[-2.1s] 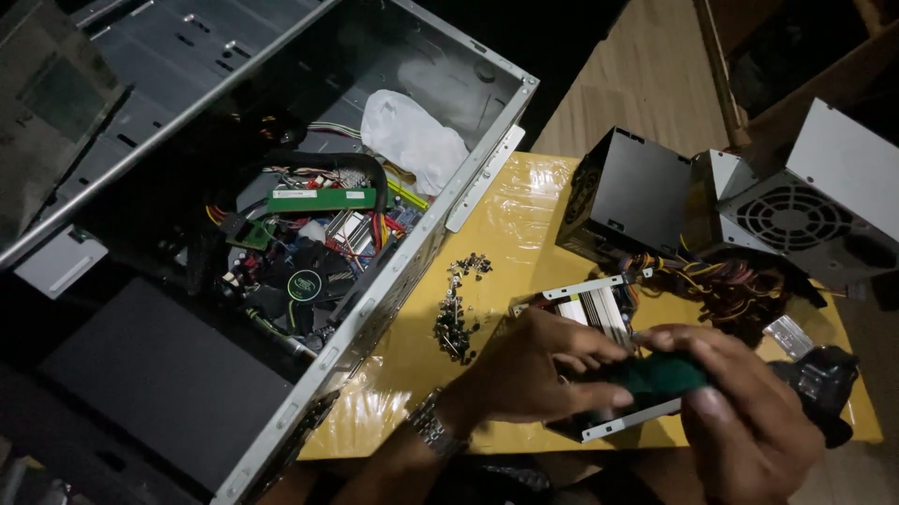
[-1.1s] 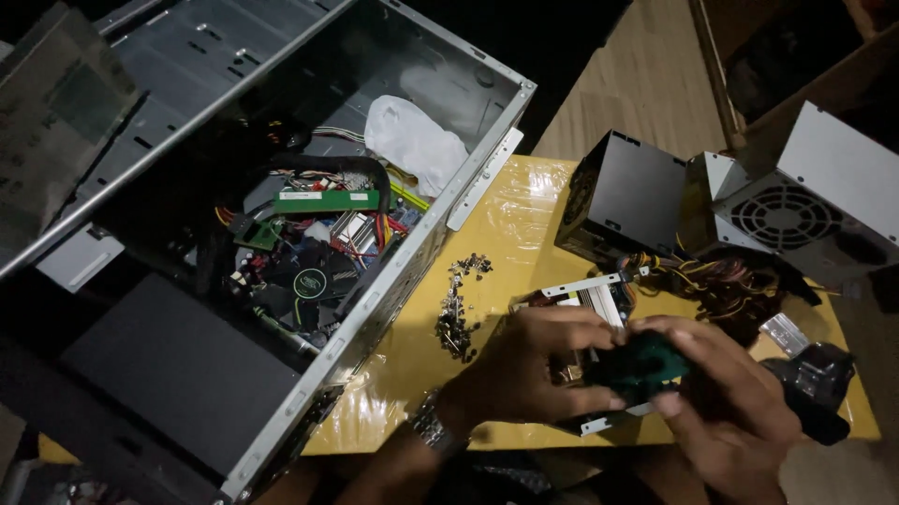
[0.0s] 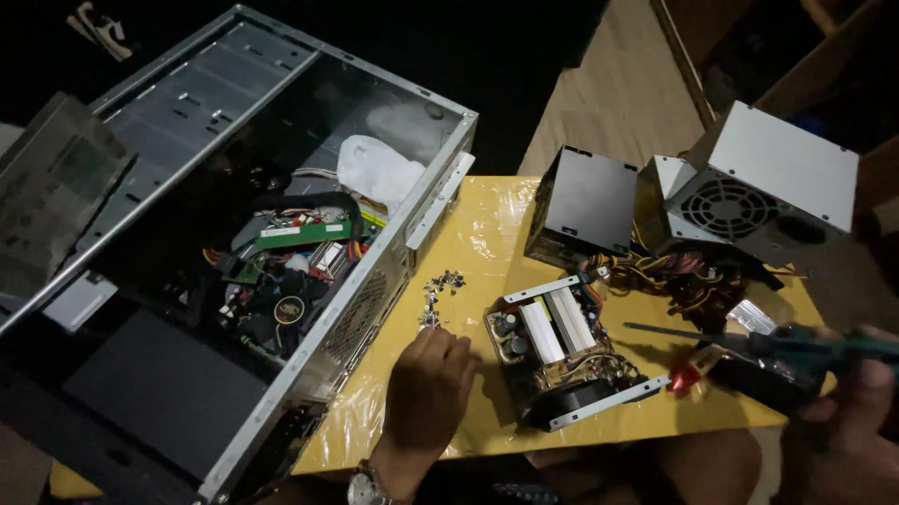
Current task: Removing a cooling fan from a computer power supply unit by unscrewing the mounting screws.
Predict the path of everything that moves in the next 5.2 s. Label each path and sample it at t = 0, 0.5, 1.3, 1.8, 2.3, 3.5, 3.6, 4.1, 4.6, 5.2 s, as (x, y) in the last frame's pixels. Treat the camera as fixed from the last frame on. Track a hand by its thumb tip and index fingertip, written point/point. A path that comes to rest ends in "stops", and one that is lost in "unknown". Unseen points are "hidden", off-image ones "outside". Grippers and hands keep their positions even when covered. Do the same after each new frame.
green-handled screwdriver: (766, 345) (721, 393) (659, 450) (862, 419) (801, 342) (754, 308) (753, 306) (787, 244) (783, 267) (806, 294)
opened power supply unit with fan: (569, 351) (562, 348) (540, 340) (564, 355) (574, 349) (568, 349) (567, 350) (573, 346) (573, 353) (580, 360)
left hand: (480, 357)/(468, 360) (596, 427)/(580, 377) (571, 333)/(548, 323) (572, 333)/(549, 336) (581, 332)/(591, 300) (590, 314)/(616, 292) (591, 316)/(616, 294) (593, 316)/(631, 295) (596, 320)/(637, 305) (748, 301)/(798, 266)
right hand: (880, 362)/(846, 336) (750, 399)/(712, 421) (682, 493)/(680, 439) (872, 432)/outside (800, 357)/outside (711, 309)/(837, 270) (713, 307)/(810, 273) (821, 263)/(875, 158) (849, 275)/(892, 195) (828, 310)/(893, 245)

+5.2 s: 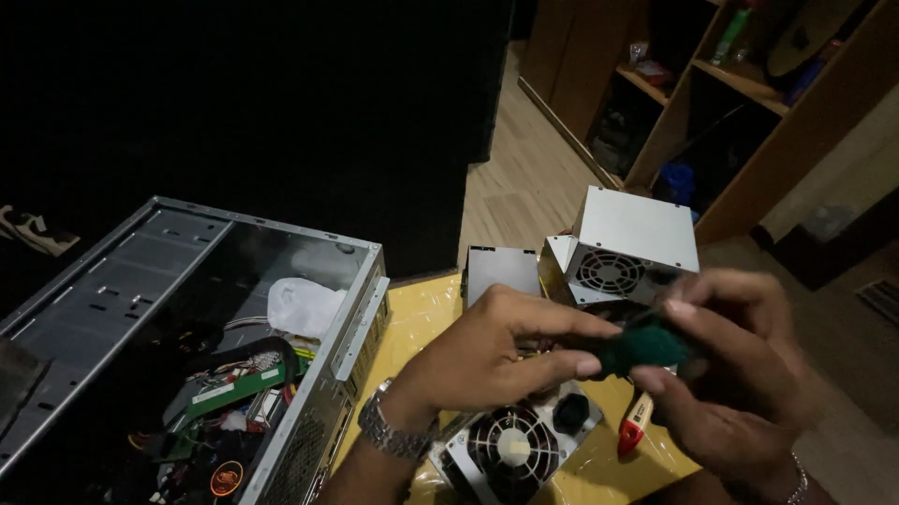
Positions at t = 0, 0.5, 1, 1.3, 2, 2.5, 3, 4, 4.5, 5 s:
green-handled screwdriver: (635, 351) (630, 350) (630, 345) (628, 346) (621, 347) (621, 322) (640, 326) (693, 360) (674, 365) (709, 329)
opened power supply unit with fan: (517, 440) (517, 440) (517, 440) (517, 440) (517, 440) (517, 440) (517, 440) (517, 440) (517, 440) (542, 428)
left hand: (598, 366)/(624, 328) (621, 389)/(622, 333) (623, 381)/(621, 336) (628, 389)/(617, 335) (632, 394)/(619, 338) (613, 375)/(613, 333) (575, 402)/(571, 356) (474, 393)/(473, 379) (389, 442)/(394, 445) (538, 410)/(517, 376)
right hand: (657, 358)/(672, 302) (657, 372)/(681, 312) (660, 359)/(677, 298) (640, 356)/(671, 292) (653, 361)/(662, 297) (634, 345)/(651, 260) (639, 340)/(672, 251) (693, 378)/(766, 316) (706, 370)/(787, 316) (727, 326)/(800, 280)

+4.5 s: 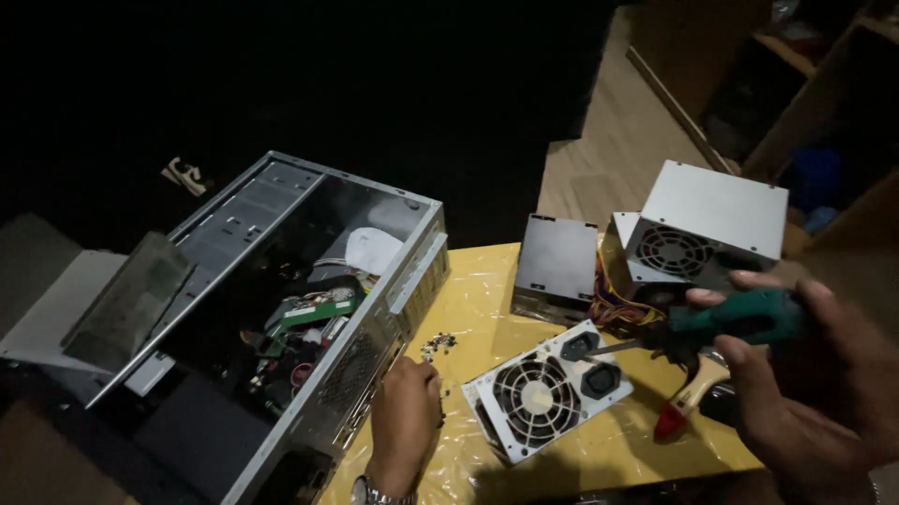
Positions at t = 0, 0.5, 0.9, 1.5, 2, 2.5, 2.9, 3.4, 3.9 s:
green-handled screwdriver: (688, 331) (731, 300) (718, 297) (671, 284) (686, 282) (694, 280) (695, 278) (687, 269) (691, 271)
opened power supply unit with fan: (551, 393) (565, 386) (566, 381) (566, 376) (564, 402) stops
left hand: (431, 380)/(436, 385) (559, 365)/(544, 333) (594, 378)/(583, 334) (589, 373)/(580, 331) (637, 325)/(646, 257) (679, 322)/(678, 275) (683, 319)/(680, 290) (683, 307)/(682, 267) (684, 311)/(679, 272)
right hand: (726, 343)/(811, 289) (754, 301)/(837, 254) (714, 302)/(800, 259) (667, 293)/(697, 240) (718, 284)/(726, 225) (702, 292)/(735, 228) (705, 290)/(733, 240) (702, 283)/(731, 227) (721, 286)/(727, 240)

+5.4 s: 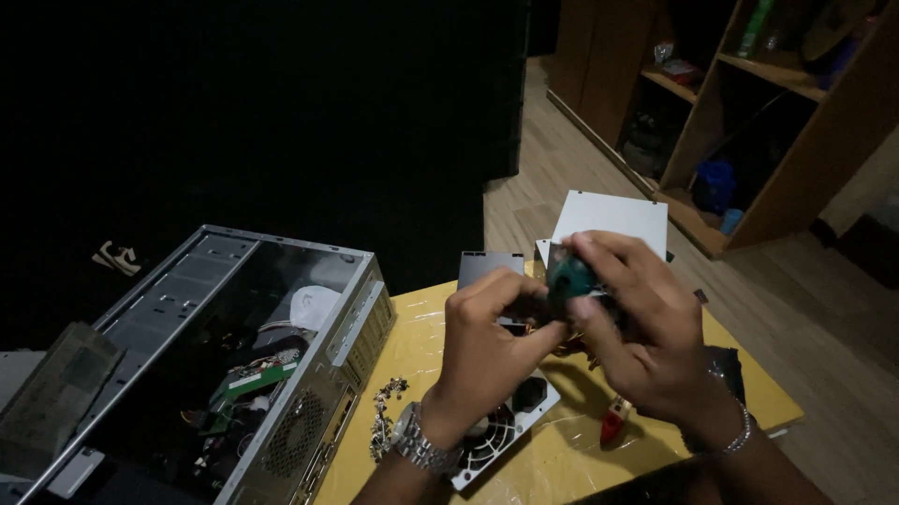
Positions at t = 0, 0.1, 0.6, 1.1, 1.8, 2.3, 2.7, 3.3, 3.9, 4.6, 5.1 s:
green-handled screwdriver: (566, 283) (568, 286) (591, 288) (631, 341) (604, 338) (603, 342) (599, 339) (596, 338) (578, 342) (592, 321) (600, 321)
left hand: (569, 322)/(558, 297) (565, 328)/(556, 298) (530, 375)/(527, 340) (401, 411)/(400, 398) (411, 411)/(418, 376) (553, 441)/(529, 366) (545, 434)/(527, 366) (544, 434)/(526, 366) (545, 431)/(526, 364) (579, 369)/(596, 293) (599, 365)/(597, 318)
right hand: (575, 303)/(578, 241) (556, 310)/(578, 248) (602, 290)/(633, 229) (664, 329)/(701, 274) (627, 335)/(660, 289) (623, 341)/(656, 295) (613, 338)/(649, 293) (603, 336)/(648, 298) (579, 374)/(581, 320) (607, 324)/(620, 287) (604, 319)/(617, 283)

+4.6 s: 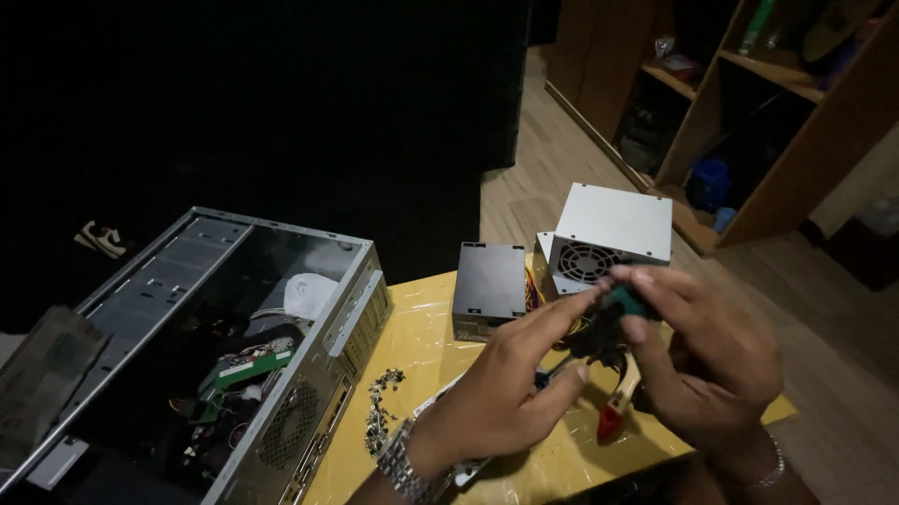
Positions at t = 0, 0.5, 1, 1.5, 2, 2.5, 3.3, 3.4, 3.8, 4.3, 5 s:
green-handled screwdriver: (607, 317) (614, 317) (600, 319) (602, 321) (613, 321) (609, 321) (614, 326) (611, 325) (620, 326) (615, 326) (653, 361)
opened power supply unit with fan: (485, 418) (485, 418) (485, 418) (485, 418) (485, 418) (485, 418) (485, 418) (485, 418) (502, 426) (499, 425) (485, 413)
left hand: (593, 366)/(611, 288) (611, 361)/(610, 314) (606, 352)/(605, 318) (599, 354)/(602, 323) (611, 363)/(604, 326) (615, 360)/(597, 331) (607, 362)/(611, 321) (611, 357)/(604, 323) (549, 404)/(553, 374) (556, 393)/(551, 377) (408, 396)/(410, 383)
right hand: (622, 320)/(638, 282) (620, 315)/(635, 278) (613, 325)/(634, 283) (611, 329)/(632, 283) (610, 338)/(637, 291) (604, 339)/(635, 287) (605, 341)/(634, 292) (614, 343)/(632, 289) (626, 326)/(645, 282) (624, 334)/(644, 284) (691, 363)/(745, 310)

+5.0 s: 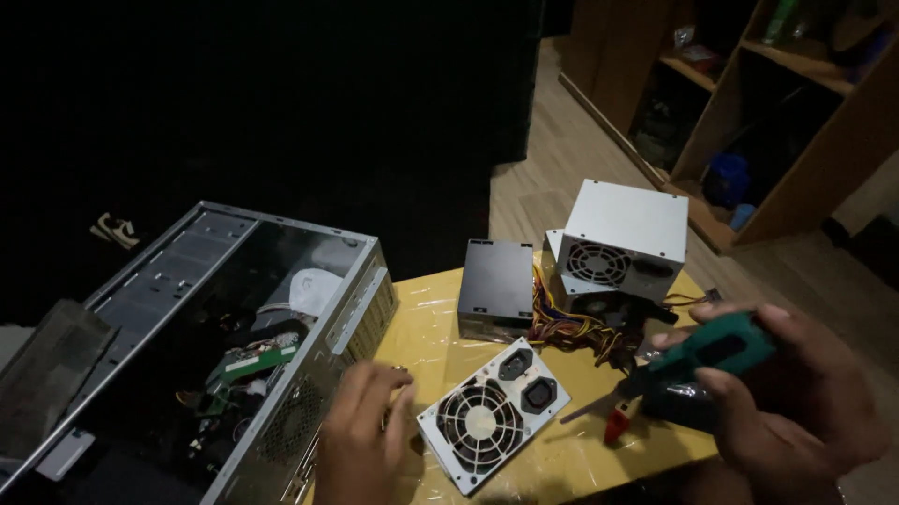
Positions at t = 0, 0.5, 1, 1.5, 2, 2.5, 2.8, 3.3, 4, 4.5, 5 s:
green-handled screwdriver: (663, 369) (603, 368) (594, 378) (577, 372) (577, 355) (581, 356) (580, 357) (574, 355) (569, 355) (576, 360) (583, 349)
left hand: (410, 395)/(413, 383) (385, 434)/(384, 414) (510, 431)/(493, 388) (547, 426)/(519, 361) (498, 418)/(543, 365) (495, 405)/(549, 368) (500, 402)/(548, 373) (516, 398)/(548, 376) (544, 400)/(542, 384) (553, 399)/(534, 397) (526, 431)/(518, 392)
right hand: (704, 372)/(763, 319) (622, 380)/(671, 332) (598, 391)/(657, 346) (590, 404)/(592, 337) (611, 372)/(602, 306) (610, 360)/(608, 305) (604, 373)/(606, 311) (580, 372)/(603, 308) (595, 357)/(595, 311) (599, 364)/(603, 311) (597, 367)/(614, 310)

